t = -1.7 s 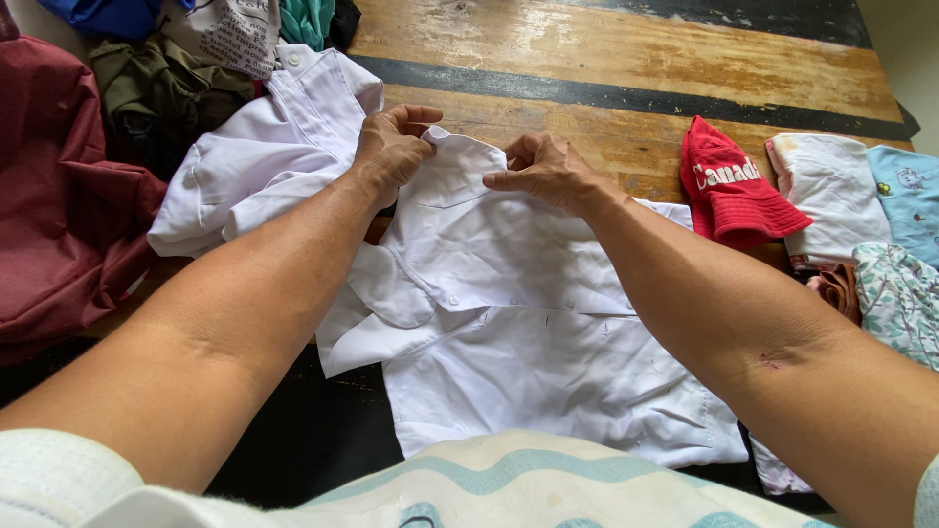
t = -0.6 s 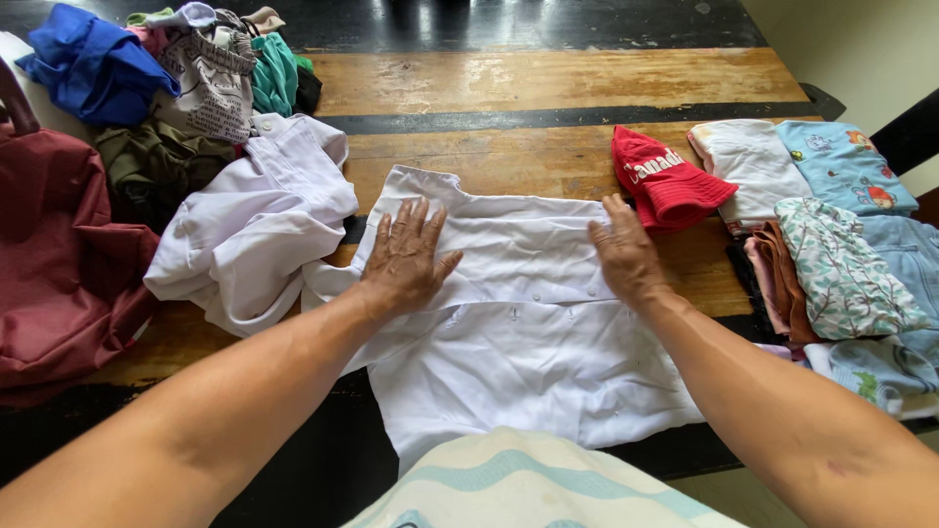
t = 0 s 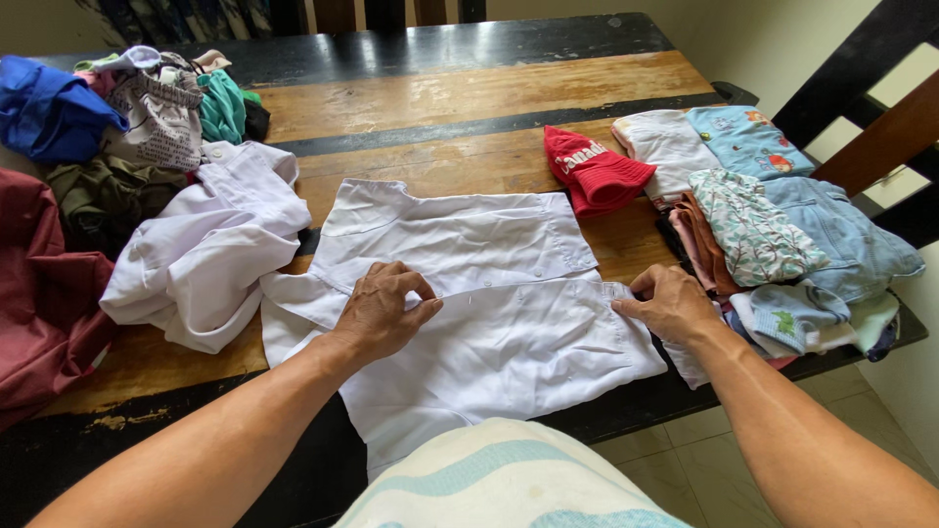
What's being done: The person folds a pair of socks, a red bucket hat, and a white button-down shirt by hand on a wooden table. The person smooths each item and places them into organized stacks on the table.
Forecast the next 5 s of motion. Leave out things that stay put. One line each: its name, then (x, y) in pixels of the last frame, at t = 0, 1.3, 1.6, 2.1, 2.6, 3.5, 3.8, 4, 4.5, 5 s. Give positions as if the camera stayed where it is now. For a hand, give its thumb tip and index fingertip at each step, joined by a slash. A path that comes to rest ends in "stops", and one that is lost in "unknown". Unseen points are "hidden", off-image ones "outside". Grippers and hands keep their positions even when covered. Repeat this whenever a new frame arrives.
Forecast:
white button-down shirt: (469, 301) (466, 303) (467, 303) (454, 306) (456, 307) (449, 306) (452, 304) (456, 294) (459, 267) (457, 268)
left hand: (439, 307)/(427, 304) (405, 320)/(401, 294) (327, 318)/(313, 307) (345, 368)/(329, 360) (325, 339)/(292, 342) (406, 356)/(387, 312) (444, 335)/(416, 283) (450, 331)/(421, 272) (447, 288)/(424, 235) (444, 286)/(417, 233)
right hand: (618, 306)/(641, 290) (607, 299)/(616, 289) (606, 296)/(621, 284) (533, 294)/(535, 266) (537, 297)/(539, 268) (550, 296)/(552, 260) (543, 293)/(545, 252) (530, 285)/(538, 245) (526, 256)/(538, 219) (488, 191)/(496, 168)

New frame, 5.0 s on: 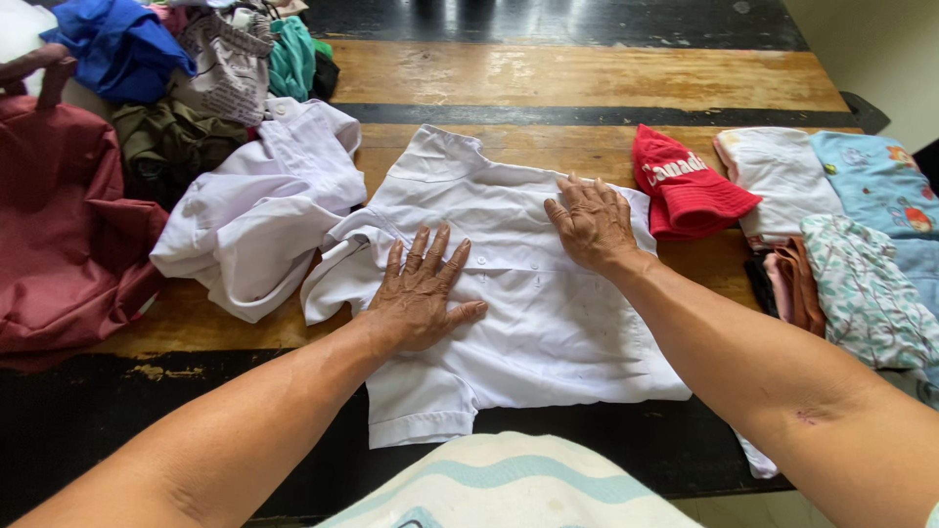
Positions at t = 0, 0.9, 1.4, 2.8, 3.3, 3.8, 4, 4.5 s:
white button-down shirt: (499, 276) (492, 276) (497, 278) (495, 290) (487, 280) (487, 280) (487, 280) (479, 284)
crumpled white garment: (264, 208) (264, 208) (264, 208) (264, 208) (257, 203) (256, 167) (256, 155) (246, 182)
maroon bag with handles: (66, 227) (66, 227) (66, 227) (66, 227) (66, 227) (15, 228) (22, 215) outside
left hand: (484, 309)/(465, 243) (487, 207)/(475, 155) (477, 240)/(464, 189) (350, 391)/(351, 357) (272, 286)/(297, 243) (244, 260)/(247, 219) (241, 238)/(243, 198) (292, 269)/(273, 258)
right hand: (549, 207)/(562, 179) (581, 219)/(599, 184) (576, 235)/(599, 192) (482, 452)/(456, 416) (490, 406)/(460, 362) (479, 361)/(475, 317) (477, 363)/(472, 319) (470, 369)/(465, 323)

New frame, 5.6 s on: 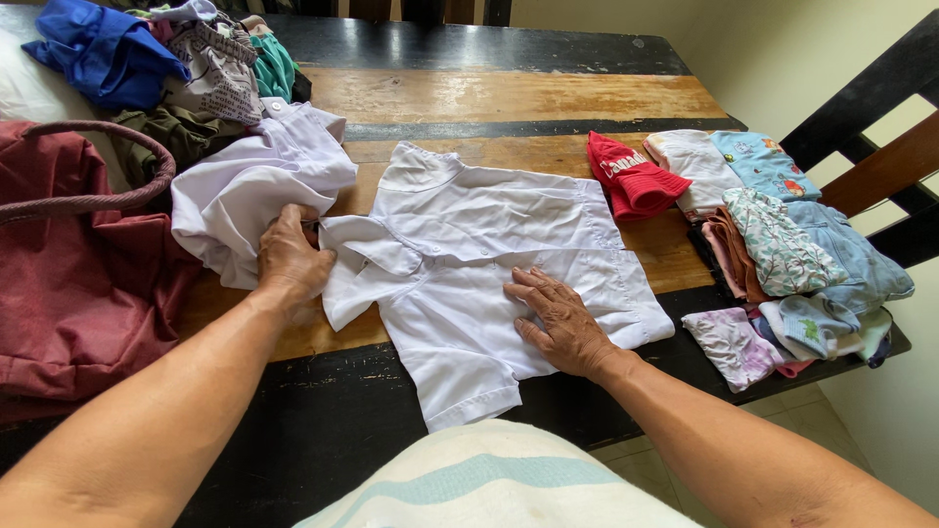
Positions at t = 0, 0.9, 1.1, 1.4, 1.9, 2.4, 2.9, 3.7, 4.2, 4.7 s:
white button-down shirt: (491, 267) (500, 266) (497, 268) (501, 270) (515, 267) (515, 274) (506, 270) (501, 255) stops
left hand: (332, 256)/(314, 218) (439, 309)/(407, 254) (457, 342)/(426, 281) (448, 347)/(412, 285) (399, 408)/(436, 372) (418, 420)/(444, 345) (423, 377)/(451, 346) (415, 265)/(419, 287) (427, 311)/(404, 270) (430, 308)/(427, 269)
right hand: (518, 327)/(508, 288) (520, 326)/(512, 285) (540, 294)/(542, 254) (583, 274)/(590, 240) (560, 308)/(554, 264) (497, 370)/(493, 354) (520, 373)/(515, 335) (625, 285)/(627, 278) (633, 275)/(631, 263) (621, 291)/(630, 267)

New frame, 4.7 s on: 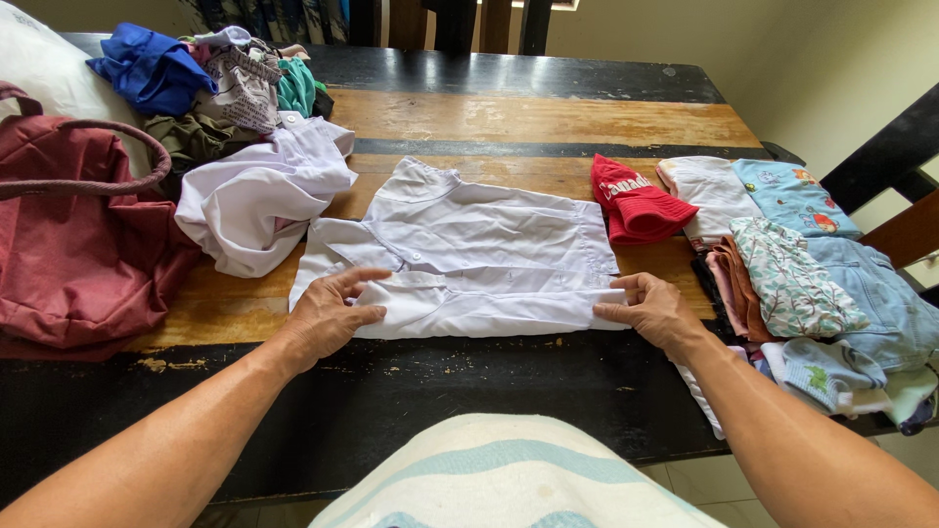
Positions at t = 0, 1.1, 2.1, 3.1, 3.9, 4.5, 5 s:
white button-down shirt: (472, 264) (473, 265) (472, 265) (472, 303) (467, 298) (462, 314) (465, 311)
left hand: (387, 311)/(392, 274) (390, 319)/(390, 277) (475, 345)/(465, 295) (433, 270)/(435, 234) (417, 194)/(408, 176) (385, 284)/(388, 273) (390, 278)/(388, 273)
right hand: (596, 311)/(612, 288) (616, 321)/(619, 299) (547, 326)/(566, 287) (575, 248)/(580, 235) (575, 233)/(581, 218) (579, 265)/(577, 255) (590, 281)/(582, 272)

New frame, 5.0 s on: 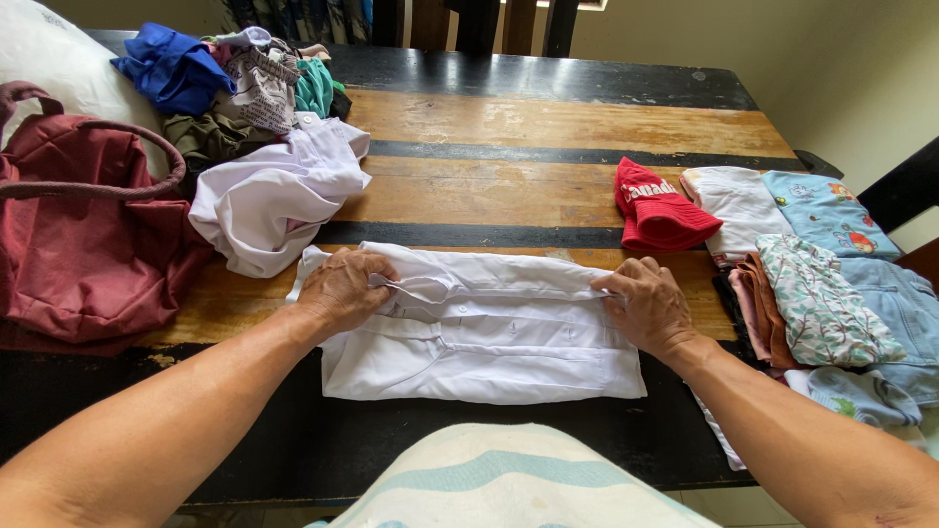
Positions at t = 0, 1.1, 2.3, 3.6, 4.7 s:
left hand: (396, 291)/(394, 285) (449, 286)/(444, 268) (440, 308)/(419, 258) (647, 431)/(635, 386) (483, 367)/(496, 372)
right hand: (605, 299)/(597, 290) (526, 282)/(527, 272) (582, 312)/(603, 275) (609, 300)/(612, 284) (474, 245)/(494, 259)

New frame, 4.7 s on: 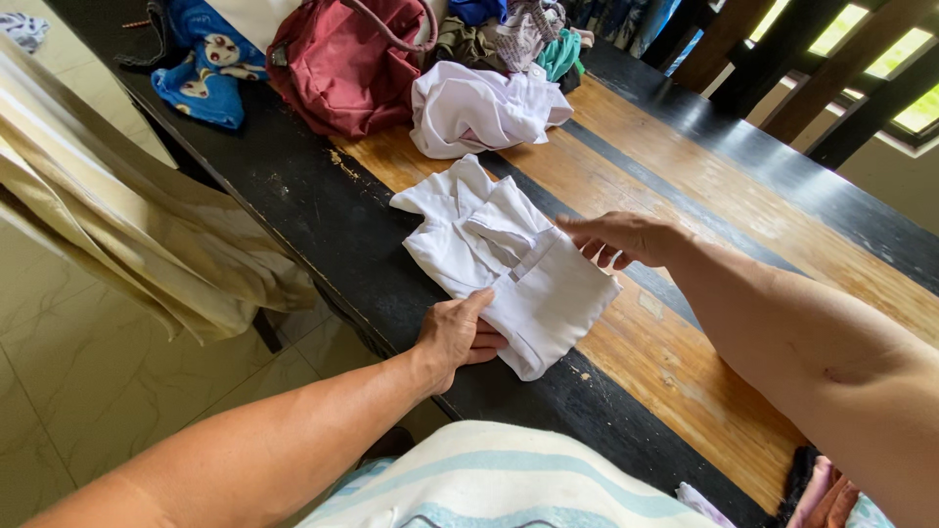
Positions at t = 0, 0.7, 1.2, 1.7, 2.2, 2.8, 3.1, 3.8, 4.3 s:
white button-down shirt: (506, 264) (507, 262) (501, 263) (503, 264) (495, 258) (492, 256) (495, 262) (543, 309) (552, 314)
left hand: (489, 297)/(497, 316) (501, 304)/(497, 310) (518, 319)/(508, 287) (527, 311)/(517, 267) (547, 372)/(551, 315) (547, 367)/(547, 304) (536, 366)/(535, 307) (609, 438)/(613, 370) (588, 341)/(605, 288)
right hand: (563, 225)/(573, 255) (567, 252)/(571, 263) (560, 253)/(569, 269) (578, 250)/(593, 244) (551, 307)/(561, 269) (599, 292)/(628, 269) (592, 302)/(606, 328) (662, 337)/(668, 344) (632, 363)/(648, 387)

